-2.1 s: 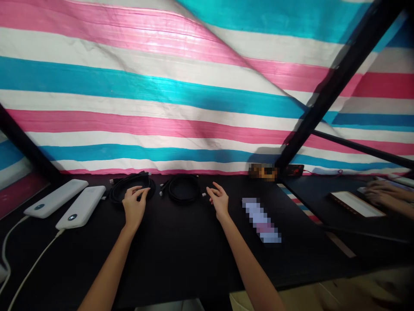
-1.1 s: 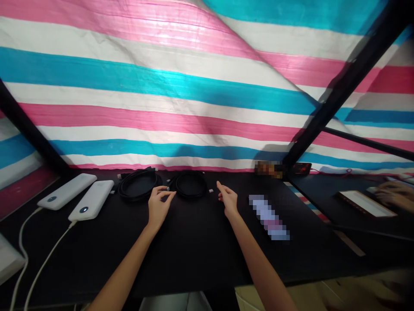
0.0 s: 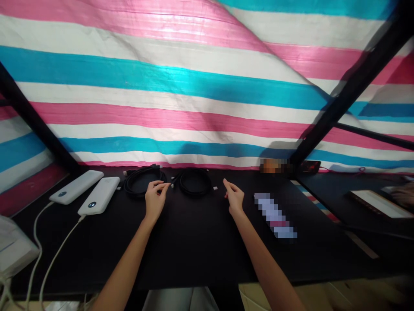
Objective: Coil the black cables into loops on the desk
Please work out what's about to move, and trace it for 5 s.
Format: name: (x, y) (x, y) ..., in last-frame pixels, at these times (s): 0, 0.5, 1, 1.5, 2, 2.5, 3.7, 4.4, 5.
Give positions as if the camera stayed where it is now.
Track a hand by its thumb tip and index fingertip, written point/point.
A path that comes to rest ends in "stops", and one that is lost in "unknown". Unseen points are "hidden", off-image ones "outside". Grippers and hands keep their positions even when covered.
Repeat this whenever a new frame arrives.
left hand: (168, 184)/(168, 184) (171, 186)/(166, 190) (165, 184)/(165, 187) (171, 186)/(169, 196) (166, 185)/(169, 186) (173, 189)/(169, 194) (173, 190)/(169, 197) (158, 188)/(156, 187) (143, 177)/(145, 175)

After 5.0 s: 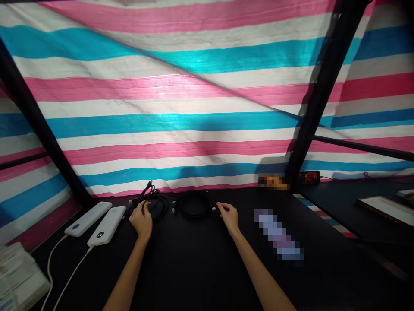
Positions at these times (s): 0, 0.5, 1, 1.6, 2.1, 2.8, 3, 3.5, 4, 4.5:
black cable: (145, 199) (137, 191) (178, 204) (162, 203) (187, 211) (155, 195) (141, 188) (182, 164) (198, 162) (200, 162)
left hand: (146, 203)/(148, 201) (128, 200)/(131, 196) (165, 208)/(166, 204) (156, 200)/(155, 197) (188, 221)/(189, 218) (134, 201)/(138, 201) (116, 194)/(121, 196) (153, 164)/(156, 169) (187, 165)/(189, 168) (191, 159)/(193, 166)
right hand: (218, 203)/(218, 204) (217, 201)/(216, 202) (211, 202)/(205, 206) (205, 206)/(192, 218) (199, 212)/(193, 208) (222, 202)/(209, 199) (239, 206)/(221, 198) (216, 162)/(211, 152) (205, 161)/(202, 161) (203, 165)/(203, 159)

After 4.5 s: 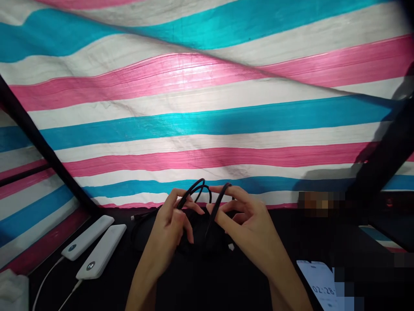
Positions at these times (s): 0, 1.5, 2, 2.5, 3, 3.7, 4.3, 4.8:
black cable: (201, 203) (209, 206) (214, 195) (206, 189) (195, 204) (194, 223) (197, 222) (199, 221)
left hand: (181, 206)/(194, 201) (190, 191)/(191, 187) (202, 198)/(209, 212) (186, 189)/(184, 192) (175, 199)/(180, 199) (182, 206)/(189, 208) (189, 198)/(182, 212) (190, 198)/(181, 216)
right hand: (209, 207)/(209, 190) (225, 206)/(226, 234) (233, 205)/(233, 232) (228, 188)/(236, 212) (202, 193)/(206, 180) (184, 207)/(197, 192) (199, 201)/(198, 191) (198, 203)/(203, 175)

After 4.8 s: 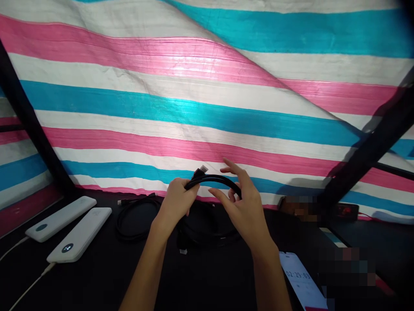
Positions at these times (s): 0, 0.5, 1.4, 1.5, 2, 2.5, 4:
black cable: (213, 204) (210, 216) (214, 207) (213, 207) (215, 195) (215, 175) (242, 165)
left hand: (201, 183)/(193, 199) (205, 196)/(197, 213) (208, 188)/(198, 203) (207, 187)/(198, 201) (196, 168)/(191, 188) (169, 157)/(180, 167) (214, 173)/(215, 189)
right hand: (216, 186)/(223, 161) (208, 194)/(202, 183) (225, 185)/(221, 175) (224, 185)/(221, 175) (226, 182)/(228, 171) (240, 174)/(233, 167) (280, 174)/(256, 187)

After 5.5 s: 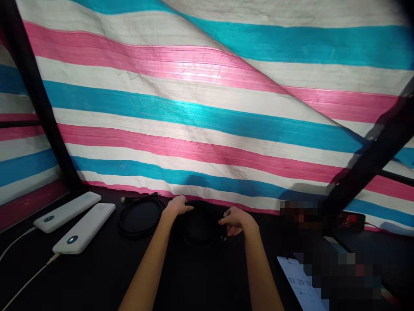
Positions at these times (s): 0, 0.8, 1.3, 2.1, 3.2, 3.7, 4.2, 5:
left hand: (193, 209)/(186, 210) (213, 243)/(213, 235) (216, 235)/(213, 234) (216, 239)/(218, 235) (218, 240)/(219, 238) (220, 247)/(216, 242) (214, 243)/(212, 233) (203, 224)/(204, 223)
right hand: (219, 224)/(224, 225) (215, 225)/(225, 232) (214, 225)/(220, 223) (219, 229)/(221, 228) (220, 223)/(223, 215) (222, 226)/(221, 219) unknown

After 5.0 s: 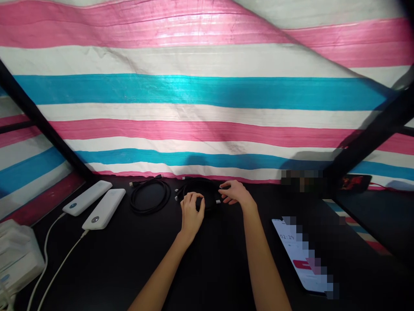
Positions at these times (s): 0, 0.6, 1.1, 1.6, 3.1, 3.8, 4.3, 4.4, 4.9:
black cable: (150, 195) (150, 195) (150, 195) (150, 195) (150, 195) (150, 195) (150, 195) (149, 200) (130, 237)
left hand: (202, 200)/(203, 198) (204, 199)/(208, 196) (175, 187)/(173, 190) (174, 189)/(175, 188) (146, 239)/(148, 228) (154, 218)/(151, 210) (159, 216)/(152, 209) (159, 216)/(152, 213) (150, 252)/(149, 259)

